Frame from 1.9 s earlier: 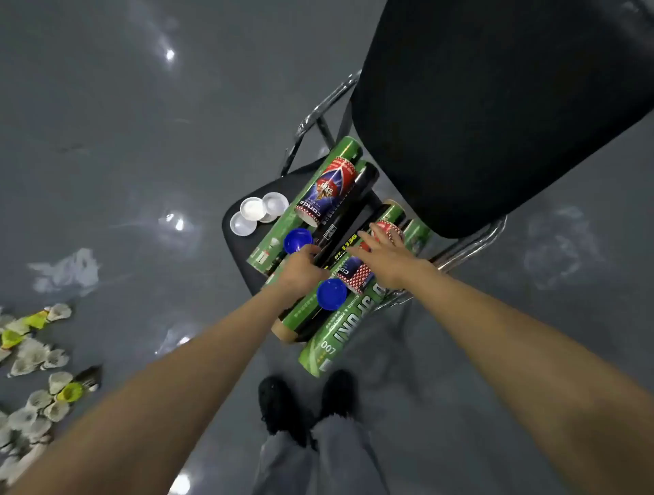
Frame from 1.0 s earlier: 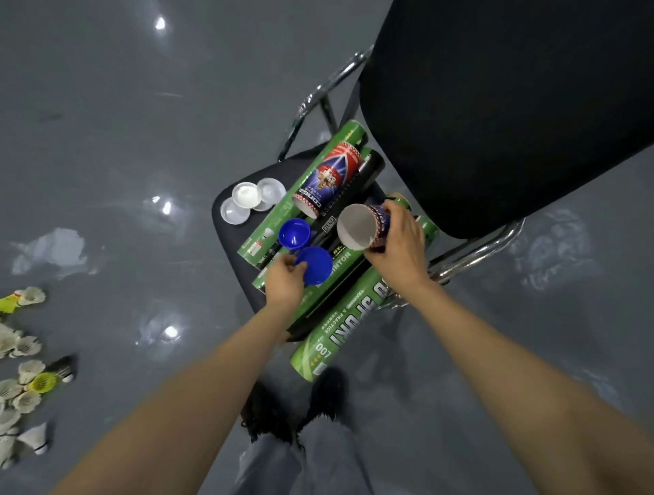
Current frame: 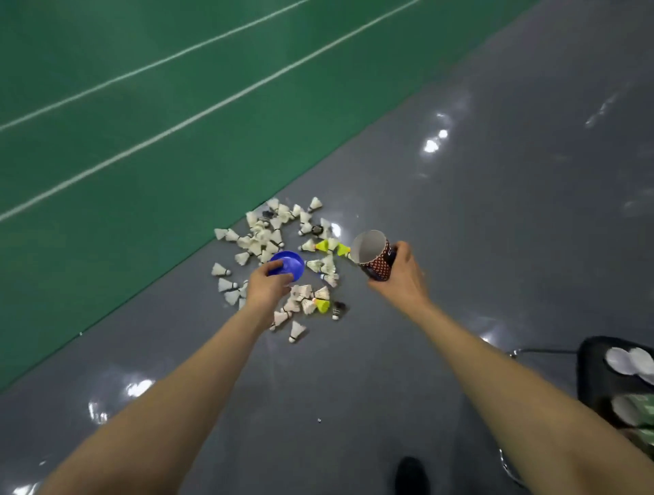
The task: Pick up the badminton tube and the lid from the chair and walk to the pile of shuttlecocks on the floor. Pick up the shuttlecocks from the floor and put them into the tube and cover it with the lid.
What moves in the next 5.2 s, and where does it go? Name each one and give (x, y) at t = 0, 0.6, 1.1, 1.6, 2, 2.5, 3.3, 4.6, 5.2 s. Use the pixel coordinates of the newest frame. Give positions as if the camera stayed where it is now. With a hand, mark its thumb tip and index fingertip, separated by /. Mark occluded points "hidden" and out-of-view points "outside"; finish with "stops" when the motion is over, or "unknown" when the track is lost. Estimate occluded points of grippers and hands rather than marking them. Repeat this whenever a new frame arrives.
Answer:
short red and blue shuttlecock tube: (375, 256) (251, 221) (257, 253) (271, 253) (277, 255) (291, 276) (263, 248) (240, 232) (272, 229)
blue plastic lid: (287, 266) (205, 238) (243, 269) (258, 274) stops
black shuttlecock: (338, 309) (338, 309) (338, 309) (338, 309) (338, 309) (335, 310) (268, 243) hidden hidden
left hand: (292, 278)/(285, 264) (200, 243)/(201, 231) (239, 270)/(240, 263) (261, 260)/(266, 246) (279, 263)/(281, 247) (292, 287)/(303, 269) (268, 257)/(265, 240) (249, 236)/(247, 219) (278, 236)/(275, 218)
right hand: (366, 281)/(392, 251) (247, 236)/(262, 217) (258, 262)/(263, 247) (265, 261)/(276, 247) (291, 269)/(295, 255) (331, 309)/(336, 302) (268, 246)/(266, 244) (280, 247)/(279, 237) (313, 236)/(313, 231)

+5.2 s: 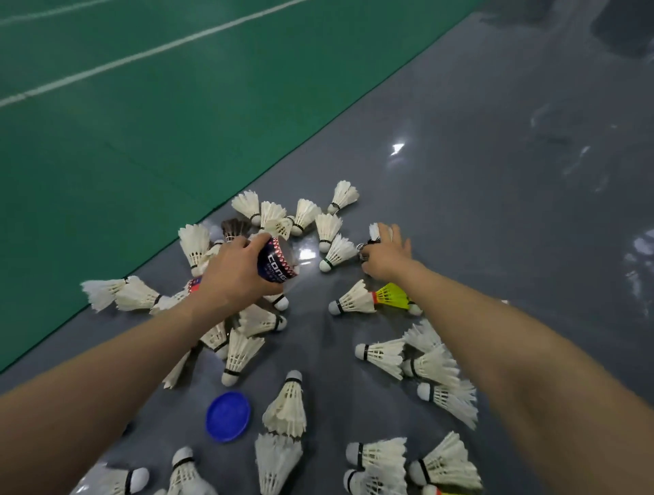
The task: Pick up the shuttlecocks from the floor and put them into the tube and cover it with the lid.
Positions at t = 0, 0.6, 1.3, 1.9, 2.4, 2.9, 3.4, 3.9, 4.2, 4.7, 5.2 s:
short red and blue shuttlecock tube: (262, 264) (218, 264) (136, 341) (111, 320) (93, 301) (108, 291) (167, 286) (188, 299) (185, 324) (137, 350) (146, 386)
blue plastic lid: (228, 415) (228, 415) (228, 415) (228, 415) (228, 415) (228, 415) (228, 415) (228, 415) (228, 415) (228, 415) (223, 433)
black shuttlecock: (368, 248) (303, 211) (140, 329) hidden hidden hidden hidden hidden hidden hidden hidden
black shuttlecock: (234, 230) (234, 230) (234, 230) (234, 230) (232, 230) (223, 222) (213, 246) (212, 284) (230, 301) hidden hidden
left hand: (285, 285)/(269, 228) (243, 290)/(226, 224) (185, 367)/(144, 298) (150, 330)/(120, 278) (130, 309)/(102, 260) (144, 304)/(115, 255) (197, 316)/(170, 255) (217, 334)/(186, 263) (214, 357)/(194, 286) (164, 379)/(147, 311) (170, 409)/(159, 349)
right hand: (371, 270)/(364, 258) (314, 250)/(306, 223) (204, 366)/(156, 330) (229, 264)/(213, 259) (231, 243)/(230, 204) (213, 234)/(220, 228) (219, 260)/(213, 262) (220, 320)/(211, 299) (241, 373)/(215, 327) (219, 369)/(185, 337) (229, 449)/(191, 411)

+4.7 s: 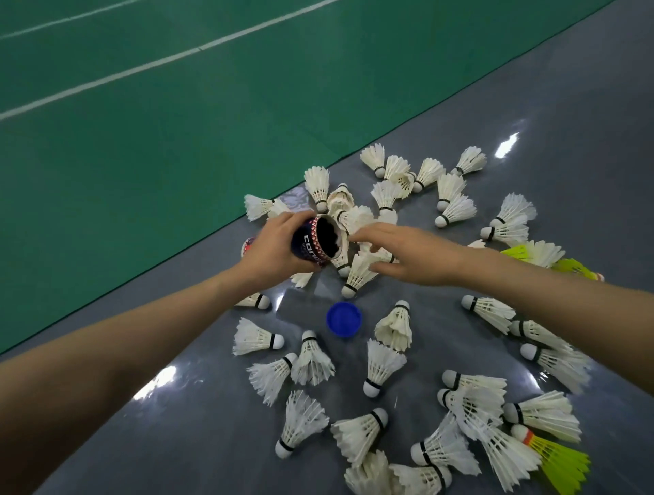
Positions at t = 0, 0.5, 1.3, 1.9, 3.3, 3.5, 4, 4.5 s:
short red and blue shuttlecock tube: (305, 240) (298, 276) (348, 259) (363, 253) (409, 249) (444, 231) (626, 245) outside
blue plastic lid: (343, 319) (338, 330) (377, 207) (395, 189) (432, 186) (480, 166) outside outside
left hand: (320, 266)/(314, 214) (312, 294)/(306, 251) (388, 257)/(381, 220) (419, 234)/(393, 207) (427, 182)/(442, 222) (457, 179)/(472, 211) outside/(642, 265) outside
right hand: (369, 265)/(345, 236) (343, 342)/(316, 307) (382, 216)/(370, 189) (400, 197)/(384, 177) (433, 189)/(423, 193) (484, 176)/(478, 171) outside outside

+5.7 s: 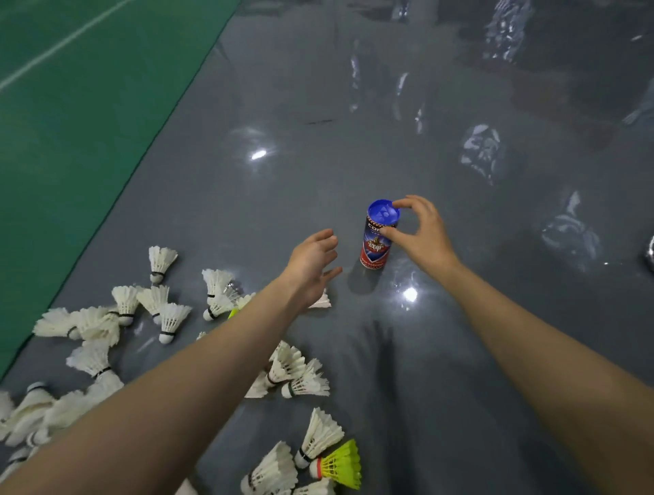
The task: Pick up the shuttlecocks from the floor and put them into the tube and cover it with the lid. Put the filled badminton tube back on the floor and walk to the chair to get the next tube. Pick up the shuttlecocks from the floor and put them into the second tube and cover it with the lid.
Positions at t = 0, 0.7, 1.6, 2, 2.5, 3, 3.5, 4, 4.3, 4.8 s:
short red and blue shuttlecock tube: hidden outside outside outside outside outside outside hidden outside (14, 417)
left hand: (339, 241)/(334, 233) outside unknown
right hand: (385, 230)/(394, 207) outside unknown

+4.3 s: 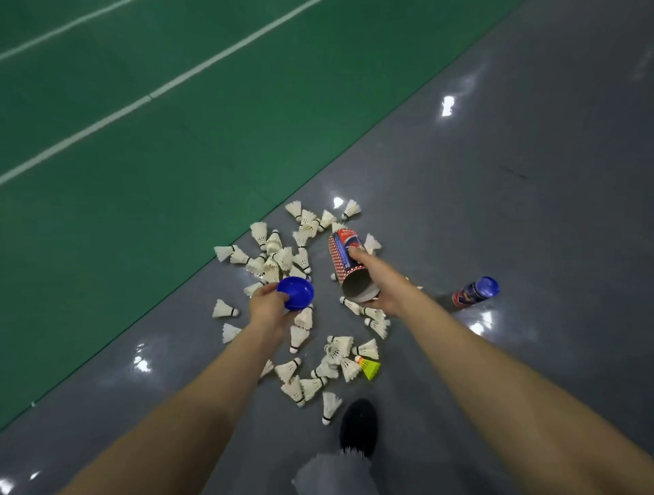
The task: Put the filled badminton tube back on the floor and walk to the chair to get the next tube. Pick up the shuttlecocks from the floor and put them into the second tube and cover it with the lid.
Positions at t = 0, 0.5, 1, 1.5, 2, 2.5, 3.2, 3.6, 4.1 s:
short red and blue shuttlecock tube: (352, 264) (296, 260) (285, 256) (303, 253) (322, 263) (317, 264) (343, 275) (340, 271) (329, 267)
blue plastic lid: (295, 293) (275, 298) (283, 306) stops
yellow shuttlecock: (365, 273) (365, 273) (365, 273) (365, 273) (363, 273) (336, 251) (341, 263) (344, 269) (333, 264)
yellow shuttlecock: (392, 281) (392, 281) (392, 281) (392, 281) (392, 281) (392, 281) (391, 279) (393, 274) (356, 254)
left hand: (289, 300)/(281, 284) (273, 298)/(267, 292) (279, 298)/(274, 292) (307, 270)/(298, 252) (322, 278)/(312, 261) (318, 279)/(309, 257) (342, 291)/(338, 269) (341, 286)/(335, 263) (330, 284)/(323, 262)
right hand: (346, 250)/(351, 264) (292, 261)/(308, 255) (285, 256)/(292, 239) (301, 255)/(304, 240) (364, 275)/(376, 266) (339, 254)/(338, 251) (391, 280)/(390, 273) (396, 280)/(397, 277) (358, 265)/(355, 254)

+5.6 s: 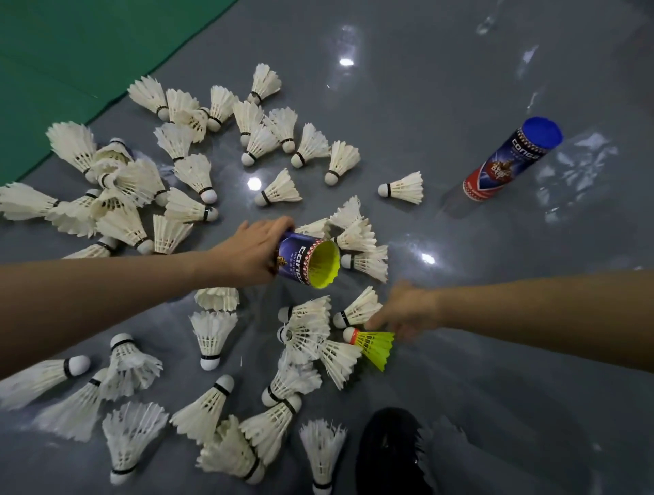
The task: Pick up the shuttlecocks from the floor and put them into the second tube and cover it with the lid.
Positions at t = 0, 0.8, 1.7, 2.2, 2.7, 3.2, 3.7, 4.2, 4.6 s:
short red and blue shuttlecock tube: (301, 258) (239, 212) (118, 175) (70, 221) (66, 225) (80, 212) (103, 177) (126, 168) (240, 157)
blue plastic lid: (170, 282) (170, 282) (170, 282) (168, 278) (170, 280) (163, 140) (140, 134) (153, 114) hidden
yellow shuttlecock: (323, 263) (259, 210) hidden hidden hidden hidden hidden hidden hidden
yellow shuttlecock: (372, 345) (276, 186) (125, 143) hidden hidden hidden hidden hidden hidden
left hand: (277, 273)/(289, 235) (228, 248)/(223, 196) (134, 217)/(93, 159) (96, 251)/(50, 213) (94, 255)/(44, 220) (110, 242)/(64, 204) (127, 220)/(90, 172) (148, 208)/(101, 148) (250, 197)/(222, 137)
right hand: (368, 331)/(382, 317) (283, 186)/(302, 149) (147, 206)/(139, 192) (132, 256)/(145, 247) (166, 274)/(149, 259) (134, 125)/(151, 134) (100, 105)/(96, 93) (112, 90)/(110, 83) (242, 101)/(246, 106)

